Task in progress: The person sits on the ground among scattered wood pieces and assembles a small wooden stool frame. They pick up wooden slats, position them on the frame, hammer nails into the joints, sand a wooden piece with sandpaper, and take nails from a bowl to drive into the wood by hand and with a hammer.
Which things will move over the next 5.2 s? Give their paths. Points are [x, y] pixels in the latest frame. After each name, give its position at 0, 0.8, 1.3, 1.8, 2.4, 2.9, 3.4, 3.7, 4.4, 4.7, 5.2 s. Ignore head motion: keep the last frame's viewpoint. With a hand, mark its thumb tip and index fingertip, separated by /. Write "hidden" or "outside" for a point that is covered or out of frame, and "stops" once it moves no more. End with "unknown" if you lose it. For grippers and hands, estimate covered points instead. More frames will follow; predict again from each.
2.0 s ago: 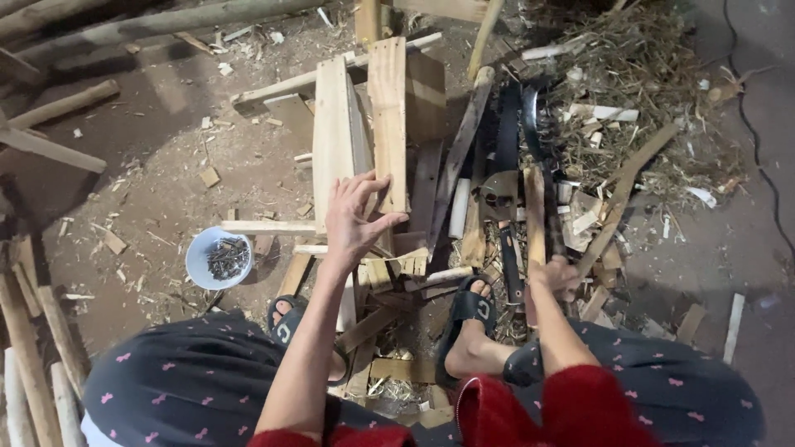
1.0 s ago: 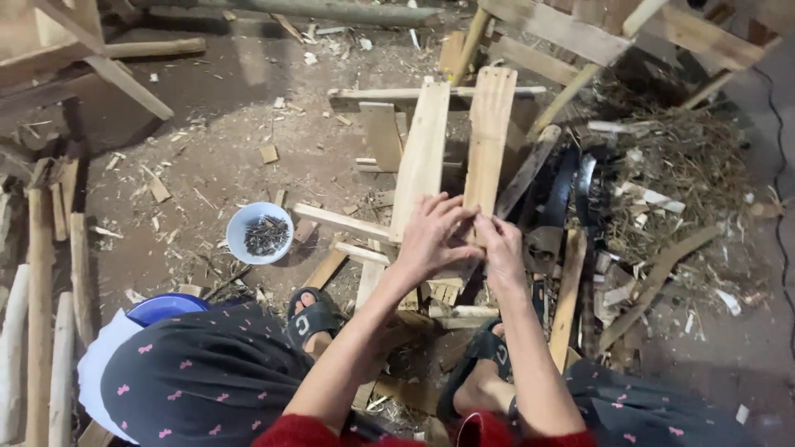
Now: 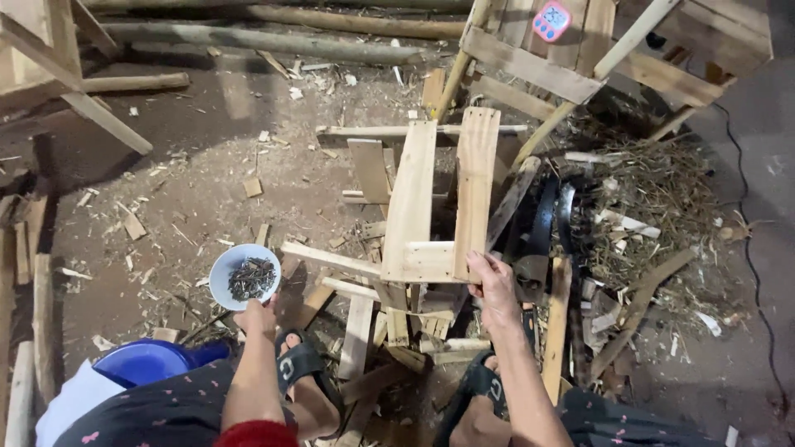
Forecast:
light blue bowl of nails: [245, 277] [261, 221] [395, 248] [407, 240] [405, 235] [411, 235] stops
wooden slat with nail holes: [476, 192] [466, 192] [466, 179] stops
left hand: [252, 297]/[240, 307] [257, 263]/[237, 249] [371, 282]/[359, 266] [371, 270]/[366, 258] [373, 256]/[366, 256] [377, 235]/[406, 237] [367, 237]/[406, 239] [398, 238]/[400, 236] [390, 234]/[390, 230] [386, 232]/[402, 231] [398, 242]/[414, 246]
right hand: [467, 250]/[466, 255] [458, 249]/[459, 250] [452, 244]/[464, 237] [454, 238]/[449, 234] [430, 244]/[447, 237] stops

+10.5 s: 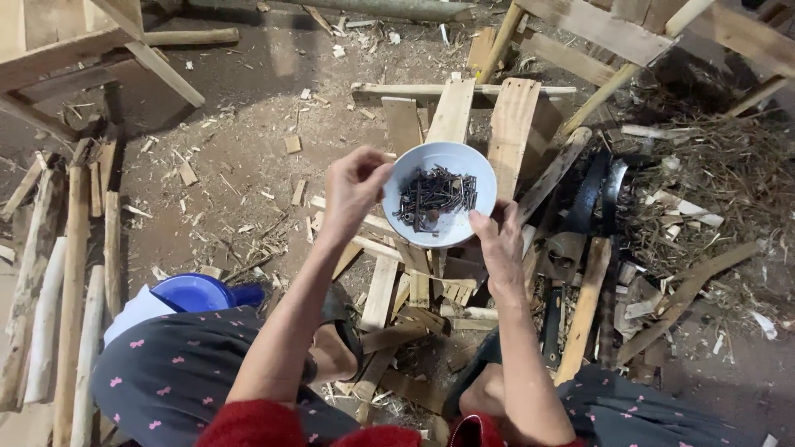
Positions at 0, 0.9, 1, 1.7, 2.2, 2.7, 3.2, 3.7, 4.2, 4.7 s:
light blue bowl of nails: [439, 195] [408, 187] [388, 178] [256, 192] [275, 240] [271, 246] stops
wooden slat with nail holes: [509, 147] [507, 146] [508, 145] [500, 147] [505, 148] [501, 158] [501, 157] [499, 159] [496, 158] [494, 151]
left hand: [394, 169]/[391, 166] [368, 185]/[371, 177] [345, 181]/[350, 171] [239, 225]/[249, 223] [258, 266]/[253, 271] [298, 223]/[285, 215] [299, 205]/[303, 212] [352, 192]/[345, 203] [478, 203]/[467, 210] [495, 217]/[481, 226]
right hand: [465, 209]/[482, 206] [478, 209]/[480, 206] [474, 211]/[480, 205] [472, 215]/[478, 209] [481, 213]/[478, 203] [488, 208]/[478, 200] [493, 207]/[502, 192] [492, 206]/[497, 197] stops

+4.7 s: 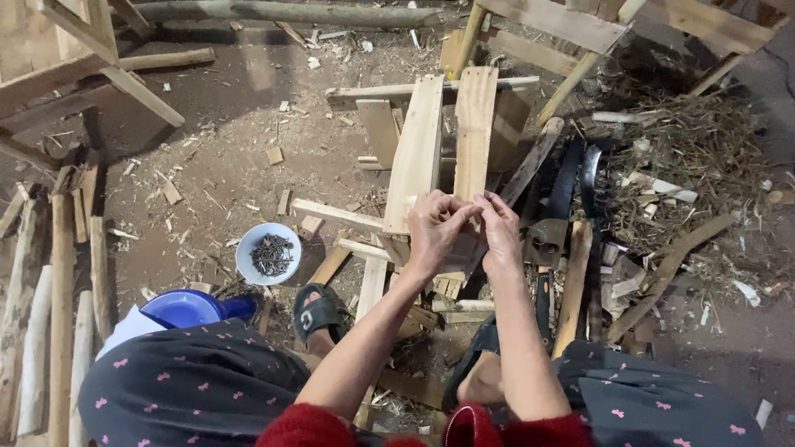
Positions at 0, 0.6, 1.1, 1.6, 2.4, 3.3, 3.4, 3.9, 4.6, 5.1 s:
left hand: [478, 209]/[466, 218] [474, 224]/[474, 221] [475, 226]/[471, 220] [474, 228]/[470, 223] [468, 227]/[467, 220] [466, 229]/[462, 223] [465, 225]/[460, 223] [473, 230]/[469, 223] stops
right hand: [476, 195]/[477, 193] [482, 196]/[479, 194] [481, 196]/[476, 195] [479, 198]/[478, 196] [470, 183]/[473, 182] [470, 199]/[479, 196] [458, 215]/[468, 209] [481, 201]/[497, 182] [478, 189]/[478, 191] [484, 194]/[497, 189]

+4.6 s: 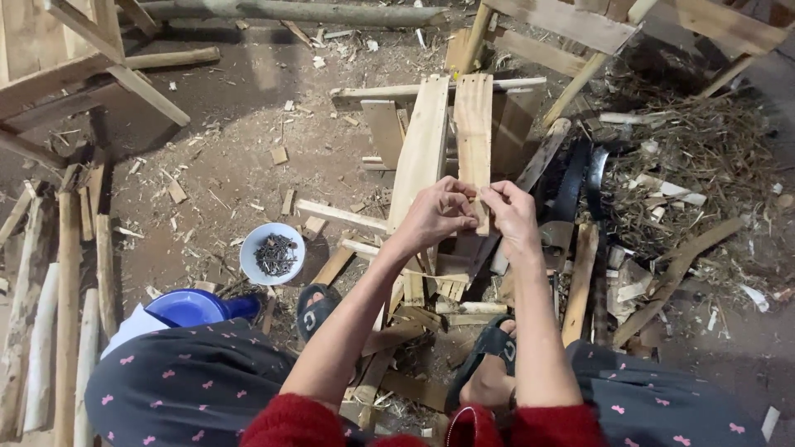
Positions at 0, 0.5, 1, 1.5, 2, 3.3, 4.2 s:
wooden slat with nail holes: [475, 151] [491, 142] [491, 144] [488, 147] [490, 151] [489, 154] [483, 153]
right hand: [482, 188]/[482, 191] [488, 194]/[501, 189] [459, 216]/[468, 212] [453, 216]/[467, 222] [462, 215]/[475, 223] [462, 218]/[466, 230] [476, 198]/[493, 173]

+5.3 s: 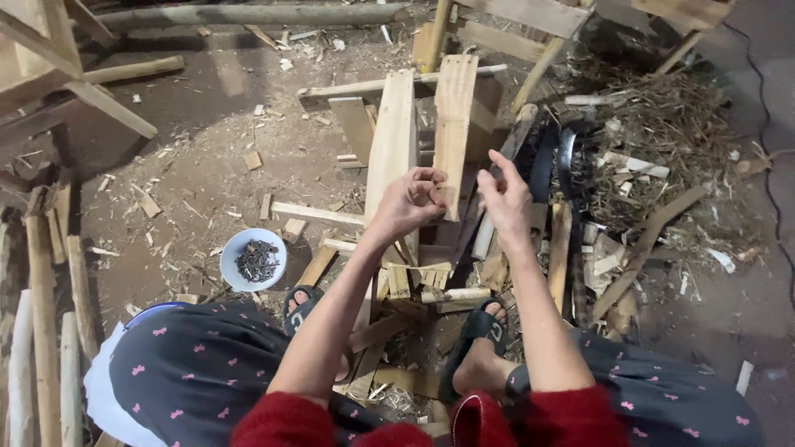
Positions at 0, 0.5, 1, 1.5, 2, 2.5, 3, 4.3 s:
wooden slat with nail holes: [451, 137] [460, 136] [453, 134] [452, 139] [455, 140] [458, 138] [468, 137] [471, 138]
left hand: [445, 220]/[443, 213] [450, 214]/[449, 210] [449, 216]/[446, 213] [308, 178]/[302, 178] [234, 263]/[242, 266] [274, 270]/[270, 253] [265, 266]/[266, 266] [264, 268]/[258, 264]
right hand: [482, 175]/[489, 157] [483, 188]/[480, 177] [453, 194]/[458, 182] [455, 196]/[456, 186] [460, 196]/[464, 188] stops

